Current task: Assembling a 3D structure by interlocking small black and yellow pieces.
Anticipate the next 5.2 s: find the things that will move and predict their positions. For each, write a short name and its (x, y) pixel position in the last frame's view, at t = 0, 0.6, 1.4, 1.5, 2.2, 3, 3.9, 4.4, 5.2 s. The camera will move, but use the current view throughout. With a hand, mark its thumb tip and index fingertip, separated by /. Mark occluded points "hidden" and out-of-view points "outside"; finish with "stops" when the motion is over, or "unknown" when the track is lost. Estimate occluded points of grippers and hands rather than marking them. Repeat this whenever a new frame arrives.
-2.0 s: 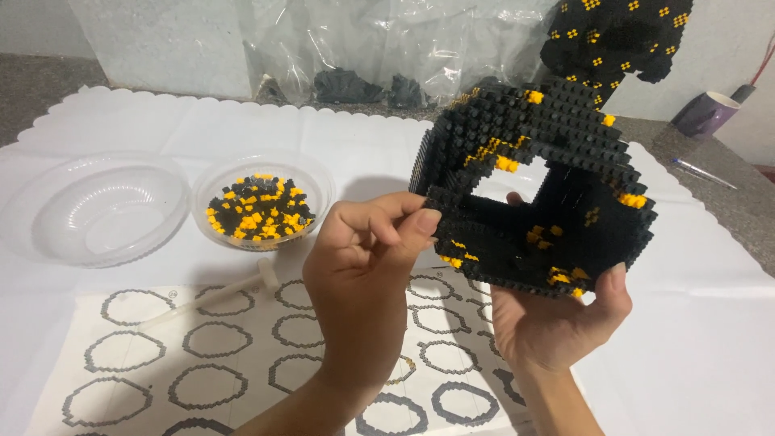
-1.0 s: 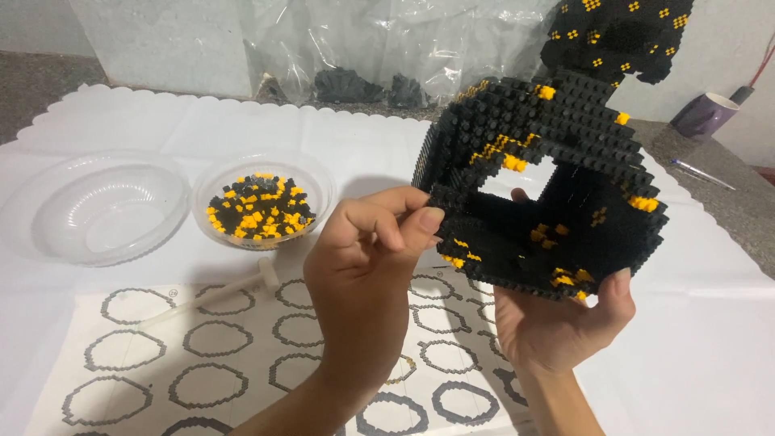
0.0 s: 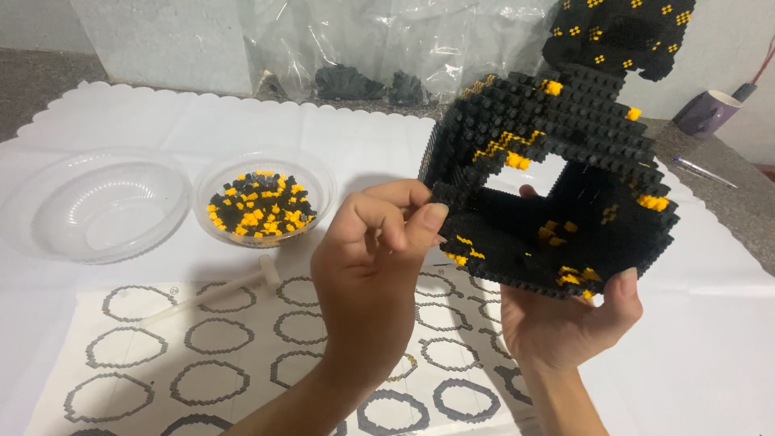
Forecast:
hollow black and yellow block structure: (550, 189) (552, 189) (534, 190) (534, 192) (519, 189) (517, 186) (510, 196) (493, 196) (507, 197)
left hand: (430, 215)/(399, 252) (432, 208)/(440, 166) (412, 209)/(424, 177) (413, 209)/(425, 180) (428, 201)/(415, 168) (428, 194)/(419, 172) (461, 234)/(465, 155) (437, 223)/(444, 156) (438, 252)/(464, 155)
right hand: (622, 272)/(585, 185) (621, 275)/(595, 188) (591, 272)/(566, 194) (594, 272)/(567, 193) (590, 268)/(551, 193) (586, 267)/(554, 192) (603, 260)/(548, 191) (585, 269)/(520, 187) (598, 267)/(547, 198)

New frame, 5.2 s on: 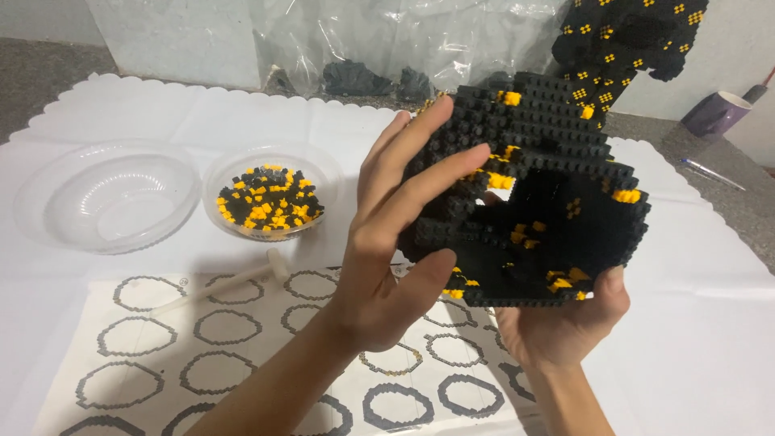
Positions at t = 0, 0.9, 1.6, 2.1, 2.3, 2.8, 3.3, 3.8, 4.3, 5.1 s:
hollow black and yellow block structure: (523, 194) (515, 196) (508, 197) (426, 238) (418, 252) (419, 263) (423, 266) (427, 273) stops
small white plastic mallet: (234, 282) (234, 282) (234, 282) (234, 282) (234, 282) (234, 282) (231, 281) (357, 187) (334, 162) (318, 188)
left hand: (454, 247)/(481, 151) (420, 239)/(464, 152) (412, 233)/(455, 152) (375, 219)/(388, 160) (375, 214)/(386, 176) (375, 223)/(383, 199) (200, 321)/(232, 287) (311, 215)/(329, 234) (285, 190)/(314, 161) (206, 252)/(293, 189)
right hand: (609, 266)/(558, 196) (594, 270)/(536, 193) (592, 271)/(534, 187) (544, 224)/(460, 223) (512, 216)/(444, 226) (499, 227)/(461, 243) (480, 194)/(479, 160) (397, 220)/(385, 147) (399, 220)/(394, 145) (387, 236)/(359, 209)

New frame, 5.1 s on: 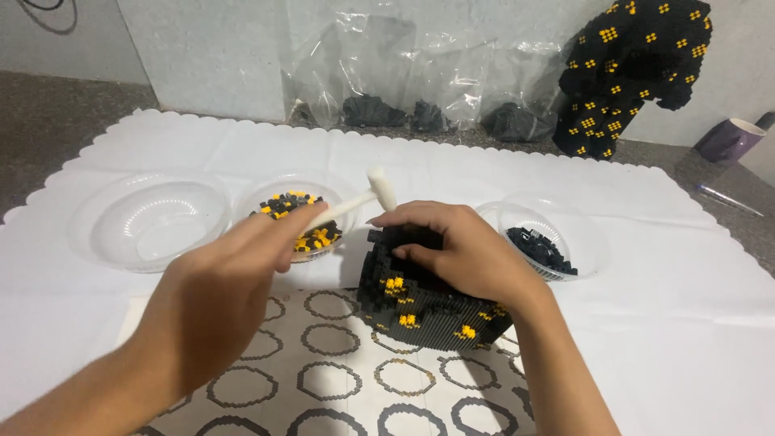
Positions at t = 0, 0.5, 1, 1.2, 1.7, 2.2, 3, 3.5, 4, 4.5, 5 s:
hollow black and yellow block structure: (436, 291) (436, 290) (436, 291) (435, 291) (437, 291) (436, 291) (436, 287) (456, 299) (441, 279) (451, 267) (455, 287)
small white plastic mallet: (339, 210) (355, 227) (354, 248) (345, 236) (344, 232) (342, 243) (286, 287) (236, 328) stops
left hand: (241, 265)/(318, 210) (266, 258)/(337, 214) (280, 271)/(347, 237) (254, 264)/(342, 237) (254, 278)/(332, 224) (246, 282)/(328, 233) (306, 283)/(321, 263) (400, 299)/(405, 247) (411, 236)/(403, 203) (432, 199)/(442, 163) (436, 218)/(457, 191)
right hand: (401, 253)/(375, 228) (402, 254)/(380, 234) (412, 252)/(378, 226) (405, 252)/(385, 245) (404, 252)/(377, 234) (402, 252)/(378, 238) (461, 244)/(448, 225) (492, 240)/(478, 226) (477, 219)/(453, 226) (501, 215)/(470, 210) (506, 234)/(467, 207)

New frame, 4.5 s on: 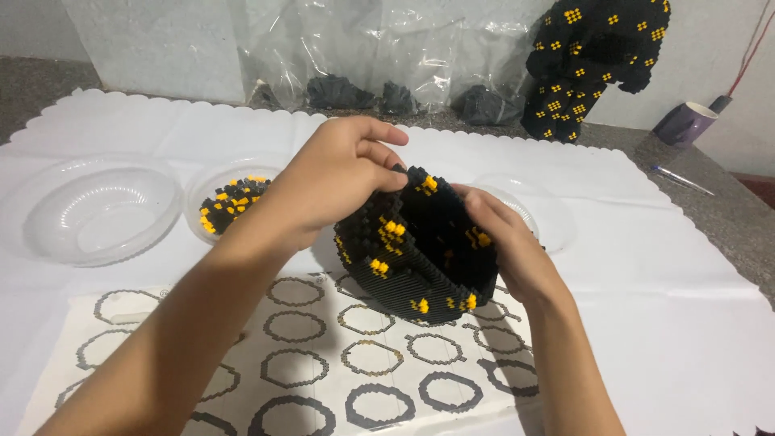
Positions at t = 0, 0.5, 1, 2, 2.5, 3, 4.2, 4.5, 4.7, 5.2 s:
hollow black and yellow block structure: (418, 248) (420, 268) (424, 258) (342, 311) (342, 301) (342, 301) (345, 301) (345, 301) (341, 295) (340, 289)
left hand: (398, 178)/(408, 142) (402, 198)/(423, 170) (405, 271)/(348, 205) (366, 232)/(380, 230) (331, 181)/(352, 182) (349, 199)/(365, 187) (404, 333)/(381, 306) (403, 335)/(359, 328) (396, 333)/(349, 326) (429, 322)/(348, 346)
right hand: (468, 195)/(439, 192) (473, 214)/(437, 189) (469, 208)/(444, 188) (527, 240)/(517, 220) (514, 231)/(510, 216) (493, 203)/(496, 186) (447, 254)/(438, 242) (444, 258)/(434, 239) (443, 261)/(433, 234) (447, 276)/(447, 258)

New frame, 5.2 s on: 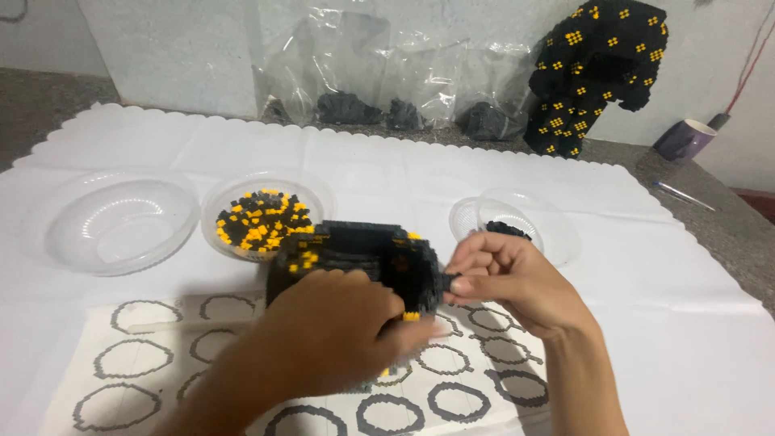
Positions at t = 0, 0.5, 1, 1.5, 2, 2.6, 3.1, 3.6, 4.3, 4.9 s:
hollow black and yellow block structure: (355, 300) (361, 305) (353, 301) (366, 275) stops
small black block piece: hidden (472, 288) hidden hidden hidden (466, 295) stops
left hand: (439, 333)/(361, 356) (449, 315)/(426, 285) (442, 352)/(410, 307) (415, 314)/(430, 258) (454, 309)/(435, 268) (448, 307)/(433, 281) (451, 306)/(436, 290) (450, 302)/(412, 335) (453, 302)/(432, 310) (453, 302)/(431, 314)
right hand: (456, 289)/(455, 271) (476, 288)/(471, 276) (451, 308)/(454, 300) (455, 293)/(452, 272) (473, 301)/(462, 280) (471, 296)/(472, 281) (470, 303)/(469, 282) (468, 309)/(462, 290) (476, 315)/(467, 292) (473, 308)/(464, 289)

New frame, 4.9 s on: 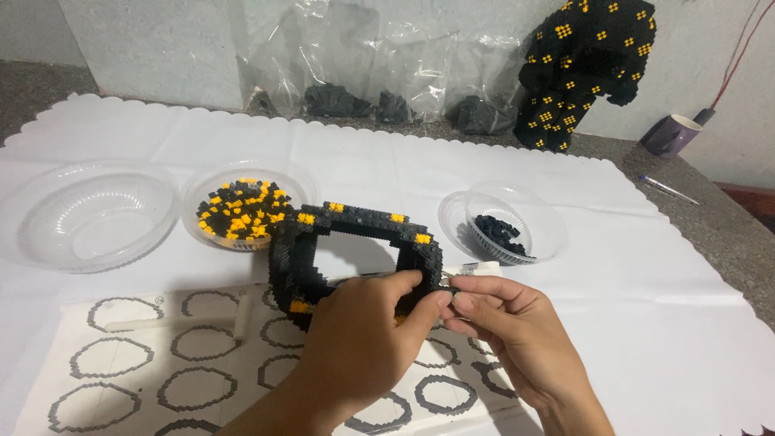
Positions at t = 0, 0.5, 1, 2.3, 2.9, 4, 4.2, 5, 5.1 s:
left hand: (442, 296)/(420, 308) (443, 294)/(422, 292) (444, 293)/(417, 317) (441, 291)/(413, 319) (441, 294)/(412, 321) (452, 304)/(423, 283) (452, 300)/(421, 289) (462, 359)/(408, 308) (363, 328)/(409, 269)
right hand: (463, 302)/(454, 283) (459, 301)/(451, 285) (465, 304)/(453, 279) (464, 305)/(454, 280) (460, 293)/(446, 280) (452, 292)/(449, 277) (452, 290)/(451, 276) (453, 283)/(460, 264) (454, 280)/(458, 261)

